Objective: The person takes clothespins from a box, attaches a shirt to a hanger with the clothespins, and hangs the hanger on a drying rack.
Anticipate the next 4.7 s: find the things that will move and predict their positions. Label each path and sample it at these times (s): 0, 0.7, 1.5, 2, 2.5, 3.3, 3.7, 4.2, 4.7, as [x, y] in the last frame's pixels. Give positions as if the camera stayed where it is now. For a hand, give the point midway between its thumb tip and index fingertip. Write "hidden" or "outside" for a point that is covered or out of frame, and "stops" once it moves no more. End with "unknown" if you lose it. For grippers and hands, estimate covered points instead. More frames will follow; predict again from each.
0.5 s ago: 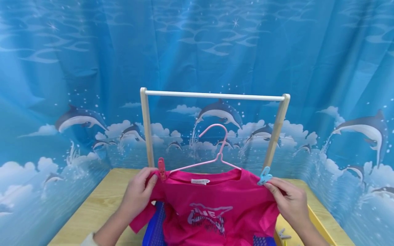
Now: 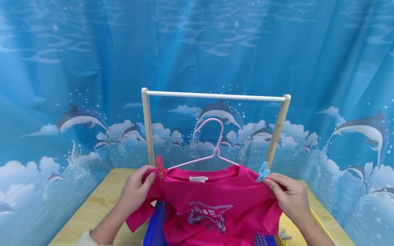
magenta printed T-shirt: [206, 207] [207, 204] [206, 205] [204, 205] [209, 201] [215, 191] [218, 185] [220, 179] [225, 175]
pink wire hanger: [217, 150] [220, 140] [221, 142] [219, 143] [225, 140] [239, 123] [247, 111] [247, 100] [255, 93]
red clothespin: [160, 166] [159, 160] [159, 162] [157, 161] [163, 157] [173, 138] [177, 126] [176, 117] [182, 110]
light blue clothespin: [263, 172] [271, 163] [269, 167] [267, 168] [275, 163] [290, 151] [299, 142] [301, 130] [309, 125]
left hand: [156, 172] [155, 167] [155, 168] [152, 166] [154, 166] [157, 199] [158, 207] [156, 213] [153, 215]
right hand: [264, 179] [272, 170] [268, 175] [264, 179] [271, 176] [285, 163] [291, 154] [293, 142] [301, 138]

